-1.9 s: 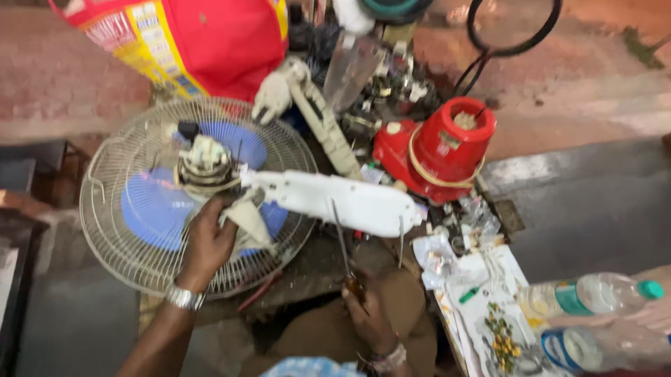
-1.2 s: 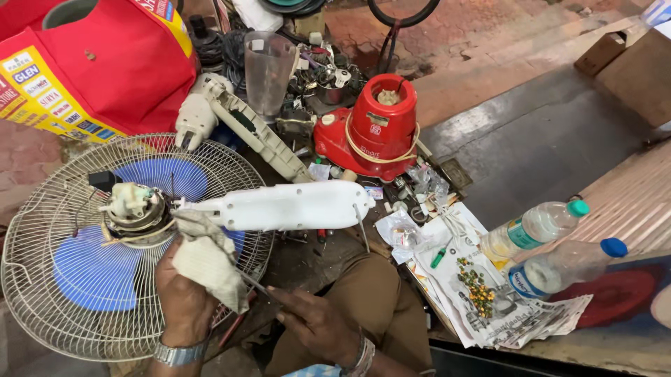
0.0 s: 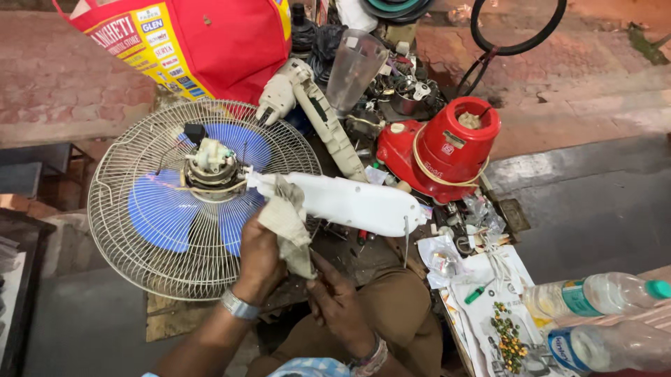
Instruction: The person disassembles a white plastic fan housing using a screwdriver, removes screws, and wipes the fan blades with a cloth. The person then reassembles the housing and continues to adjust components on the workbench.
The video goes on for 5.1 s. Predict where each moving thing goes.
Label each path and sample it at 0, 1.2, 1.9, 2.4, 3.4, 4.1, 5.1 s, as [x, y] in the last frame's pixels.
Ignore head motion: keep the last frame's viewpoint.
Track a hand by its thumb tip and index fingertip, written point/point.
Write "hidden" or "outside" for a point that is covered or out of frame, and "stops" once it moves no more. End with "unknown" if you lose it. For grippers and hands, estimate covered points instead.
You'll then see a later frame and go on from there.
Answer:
off-white cloth rag: [287, 225] [315, 214] [324, 227] [301, 220] [237, 216] [243, 212] [222, 223]
amber-handled screwdriver: [315, 276] [352, 278] [353, 284] [332, 280] [301, 273] [311, 283] [345, 272]
small green syringe: [474, 295] [474, 295] [474, 295] [474, 295] [474, 295] [474, 295] [470, 282]
left hand: [276, 209]/[283, 198] [309, 194]/[318, 182] [319, 207]/[330, 196] [291, 197]/[301, 186] [233, 211]/[252, 210] [229, 213]/[216, 205] [346, 240]/[364, 196]
right hand: [308, 285]/[307, 255] [362, 280]/[348, 256] [355, 280]/[345, 254] [333, 289]/[330, 259] [296, 296]/[295, 260] [340, 292]/[323, 281] [456, 295]/[452, 286]

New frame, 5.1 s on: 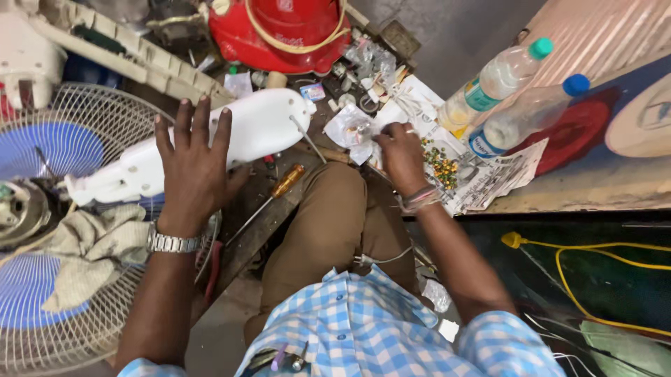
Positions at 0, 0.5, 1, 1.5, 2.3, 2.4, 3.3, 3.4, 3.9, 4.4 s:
amber-handled screwdriver: [269, 200] [269, 200] [269, 200] [269, 200] [269, 200] [269, 200] [269, 200] [269, 200] [244, 223] [267, 200]
small green syringe: [383, 132] [378, 126] [334, 117] [351, 101] [334, 97] [335, 98] [336, 98] [333, 100] [328, 101] [348, 121]
left hand: [244, 172]/[225, 115] [226, 176]/[215, 110] [221, 173]/[210, 108] [223, 170]/[213, 108] [222, 172]/[212, 109] [221, 171]/[213, 109] [241, 166]/[228, 115] [259, 166]/[250, 133] [303, 194]/[301, 177] [238, 169]/[216, 129]
right hand: [379, 149]/[372, 143] [384, 133]/[382, 124] [326, 116]/[337, 98] [346, 87]/[354, 79] [330, 82]/[333, 76] [330, 82]/[332, 76] [335, 82]/[334, 76] [338, 82]/[333, 77] [337, 85]/[334, 80] [352, 113]/[353, 106]

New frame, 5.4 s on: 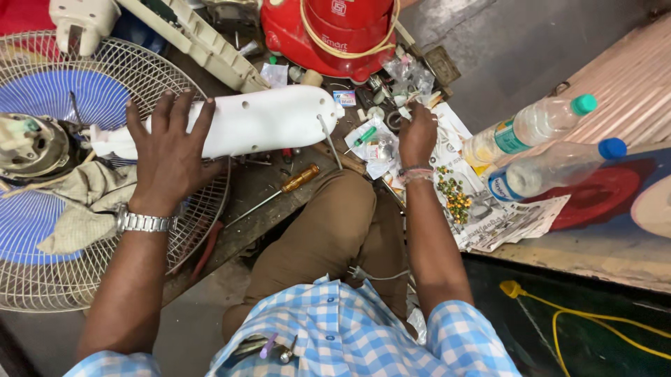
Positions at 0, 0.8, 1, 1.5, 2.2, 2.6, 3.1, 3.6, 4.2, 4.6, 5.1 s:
small white plastic knob: [405, 112] [349, 110] [347, 110] stops
right hand: [404, 119]/[410, 104] [346, 119]/[354, 109] [344, 119]/[351, 109] [338, 121]/[345, 111] [337, 117]/[340, 101] [336, 118]/[344, 106] [336, 119]/[343, 100] [340, 119]/[354, 109] [336, 121]/[343, 105] [353, 123]/[357, 105] [369, 127]/[360, 103]

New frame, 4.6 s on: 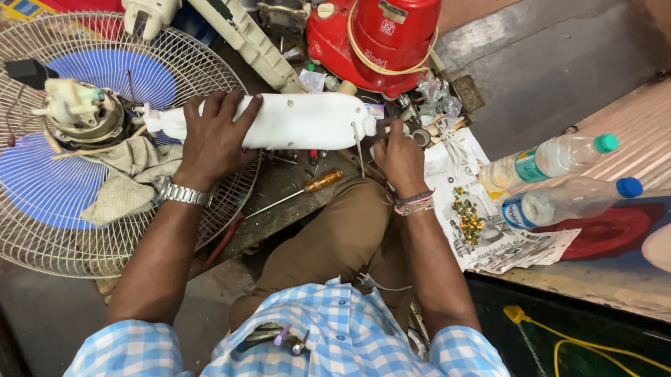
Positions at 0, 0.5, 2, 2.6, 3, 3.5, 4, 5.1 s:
left hand: [254, 156]/[258, 98] [255, 156]/[259, 97] [253, 156]/[258, 96] [254, 156]/[258, 97] [254, 156]/[258, 97] [254, 155]/[259, 97] [253, 156]/[259, 97] [306, 147]/[313, 110]
right hand: [379, 137]/[386, 120] [393, 142]/[388, 119] [393, 142]/[384, 118] [386, 140]/[381, 109] [365, 127]/[376, 124] [369, 113]/[371, 130] [381, 113]/[387, 107] [376, 120]/[376, 114]

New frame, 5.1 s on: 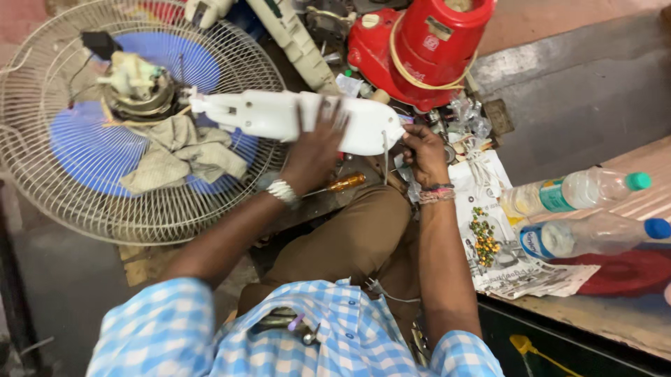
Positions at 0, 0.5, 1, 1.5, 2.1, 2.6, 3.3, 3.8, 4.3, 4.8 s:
off-white cloth rag: [180, 153] [180, 153] [182, 150] [321, 179] [341, 165] [278, 168] [182, 149] [186, 158] stops
amber-handled screwdriver: [326, 190] [326, 190] [326, 190] [326, 190] [326, 190] [326, 190] [326, 190] [313, 191] [317, 195] [328, 192]
left hand: [334, 149]/[345, 114] [326, 179]/[337, 169] [219, 170]/[199, 147] [308, 193]/[311, 170] [334, 220]/[339, 181] [277, 184]/[278, 157] [204, 172]/[158, 140] [229, 169]/[215, 149] [198, 159]/[185, 150] [185, 163]/[181, 153]
right hand: [404, 132]/[405, 126] [413, 132]/[420, 122] [320, 179]/[318, 167] [333, 174]/[318, 156] [352, 153]/[337, 142] [312, 225]/[283, 179] [353, 184]/[344, 170] [355, 186]/[349, 183] [361, 190]/[353, 182] [354, 193]/[346, 184]

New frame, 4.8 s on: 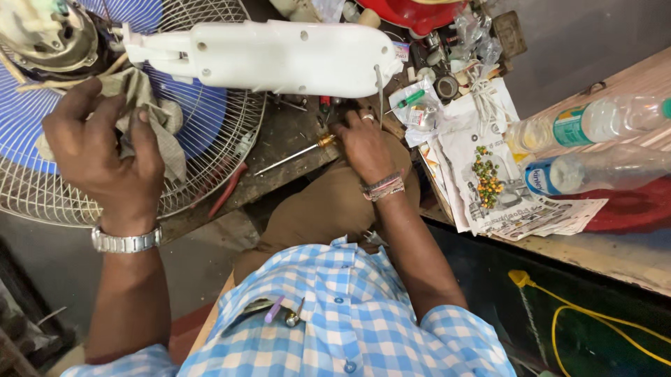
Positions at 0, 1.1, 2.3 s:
amber-handled screwdriver: [312, 148] [298, 152] [303, 143]
red-handled pliers: [229, 188] [276, 135] [261, 150]
left hand: [135, 122]/[126, 110] [263, 175]/[266, 171] outside
right hand: [344, 137]/[334, 128] [354, 123]/[343, 116] [343, 123]/[339, 109]

